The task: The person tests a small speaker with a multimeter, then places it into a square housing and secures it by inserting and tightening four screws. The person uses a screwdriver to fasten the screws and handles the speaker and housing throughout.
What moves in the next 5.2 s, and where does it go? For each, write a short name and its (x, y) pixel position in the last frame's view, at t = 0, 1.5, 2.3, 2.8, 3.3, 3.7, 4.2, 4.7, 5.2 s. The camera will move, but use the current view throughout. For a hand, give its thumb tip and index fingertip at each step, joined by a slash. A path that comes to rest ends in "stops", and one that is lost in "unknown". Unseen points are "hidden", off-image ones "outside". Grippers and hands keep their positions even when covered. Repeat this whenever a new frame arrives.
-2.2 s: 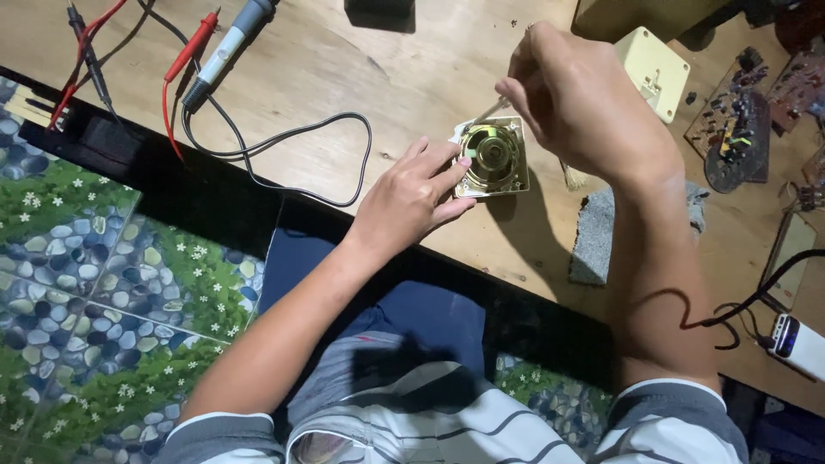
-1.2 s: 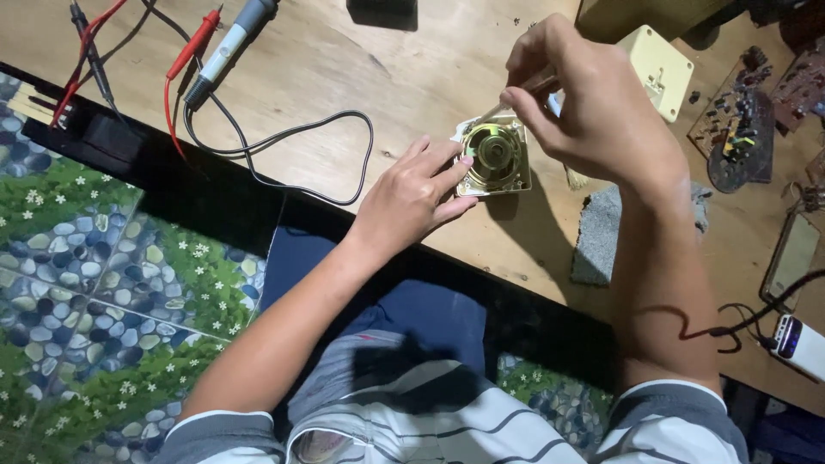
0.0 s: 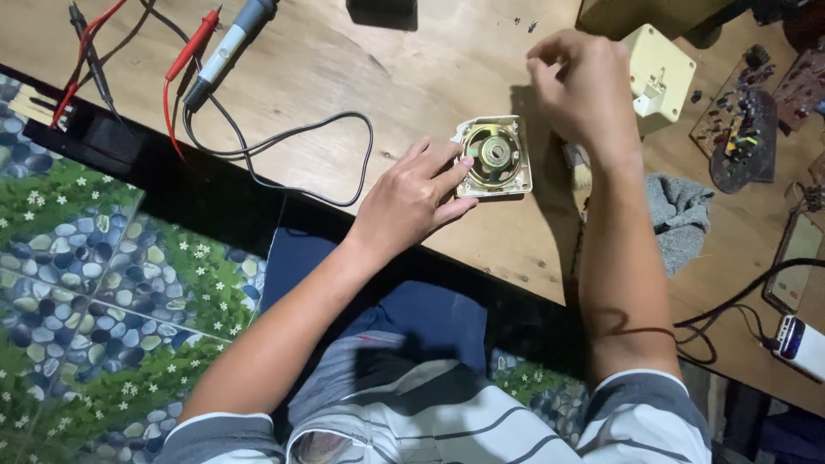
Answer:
clear-handled screwdriver: hidden hidden (507, 109) (507, 106) (510, 105) (510, 104) (505, 106) (510, 98) (580, 90)
small dark screw: hidden (526, 26) (468, 130) stops
right hand: (532, 60)/(529, 59) (537, 25)/(530, 33) (475, 129)/(468, 129) (469, 129)/(467, 129) (470, 128)/(468, 129) (472, 129)/(470, 129) (465, 129)/(465, 130) (480, 115)/(478, 106) (569, 79)/(585, 18)

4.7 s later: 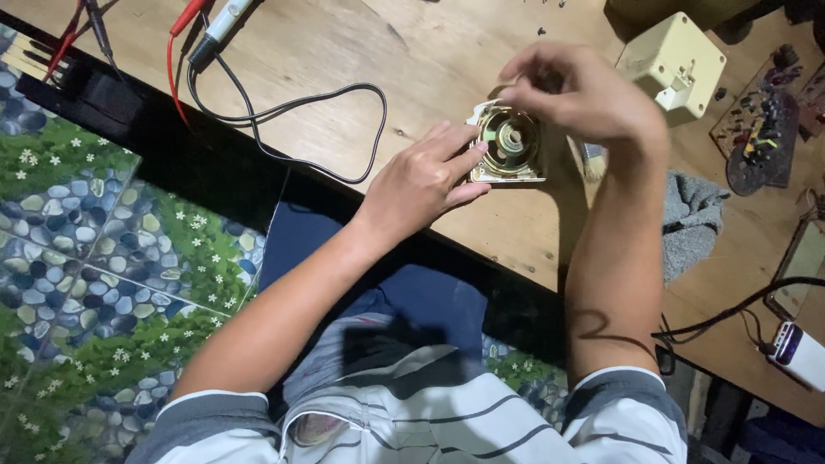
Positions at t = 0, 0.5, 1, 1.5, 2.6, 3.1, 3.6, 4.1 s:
clear-handled screwdriver: (535, 80) (613, 75) (563, 75) (562, 78) (547, 80) (542, 74) stops
right hand: (502, 96)/(500, 86) (602, 63)/outside (540, 63)/(586, 21) (542, 63)/(585, 20) (550, 68)/(581, 5) (523, 56)/(548, 21) (526, 62)/(555, 19) (524, 71)/(548, 30)

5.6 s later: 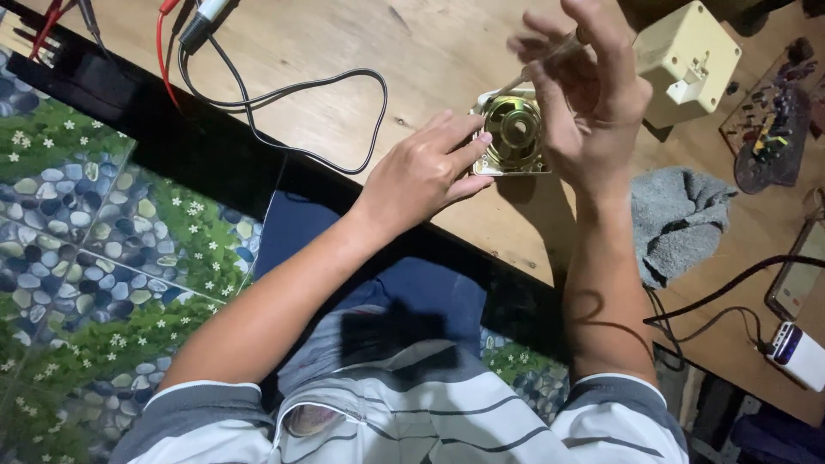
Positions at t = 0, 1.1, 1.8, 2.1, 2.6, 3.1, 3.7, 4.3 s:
right hand: (534, 55)/(569, 8) (548, 50)/(577, 36) (525, 54)/(538, 53) (530, 56)/(536, 52) (544, 46)/(633, 0) (559, 49)/(579, 16) (548, 55)/(569, 23) (535, 63)/(566, 18)

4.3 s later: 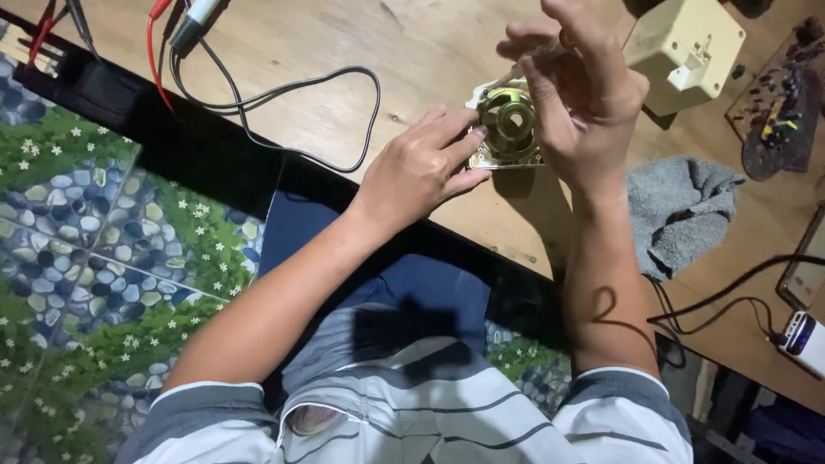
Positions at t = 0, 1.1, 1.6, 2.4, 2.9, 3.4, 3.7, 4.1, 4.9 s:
small round brass speaker: (509, 121) (506, 130) (498, 130) (493, 127) (485, 120) (486, 115) stops
square cream speaker housing: (509, 126) (506, 133) (499, 134) (492, 128) (487, 123) (488, 118) stops
clear-handled screwdriver: (543, 54) (569, 108) (553, 106) (565, 77) (554, 57) (544, 75) stops
left hand: (487, 172)/(478, 134) (516, 198)/(492, 120) (512, 196)/(488, 78) (505, 191)/(506, 125) (504, 185)/(499, 155) (499, 163)/(495, 134) (502, 169)/(498, 130) stops
right hand: (525, 53)/(553, 5) (528, 130)/(534, 107) (518, 122)/(520, 108) (546, 87)/(549, 72) (534, 20)/(554, 4) (550, 9)/(551, 8) (551, 9)/(547, 11) (539, 3)/(556, 13) (549, 13)/(558, 15)

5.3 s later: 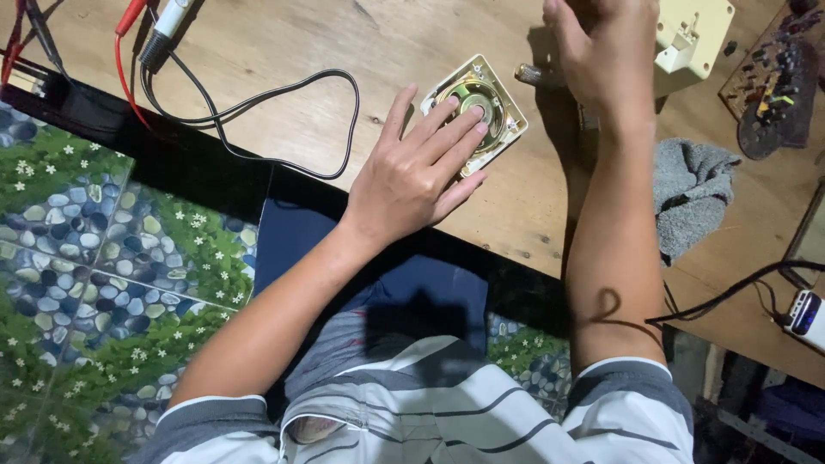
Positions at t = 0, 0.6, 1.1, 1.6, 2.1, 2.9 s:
small round brass speaker: (472, 111) (456, 106) (441, 106) stops
square cream speaker housing: (474, 113) (456, 110) (439, 106) (438, 110) (438, 106) (432, 106)
small dark screw: hidden (509, 104) (476, 90) (473, 89) (479, 85) (472, 89)
left hand: (489, 170)/(485, 129) (497, 165)/(476, 107) (467, 153)/(471, 138) (485, 151)/(443, 71) (477, 153)/(447, 77) (459, 127)/(432, 78)
right hand: outside/(564, 15) (514, 110)/(509, 101) (483, 94)/(480, 87) (479, 90)/(476, 84) (481, 89)/(478, 81) (473, 92)/(473, 85)

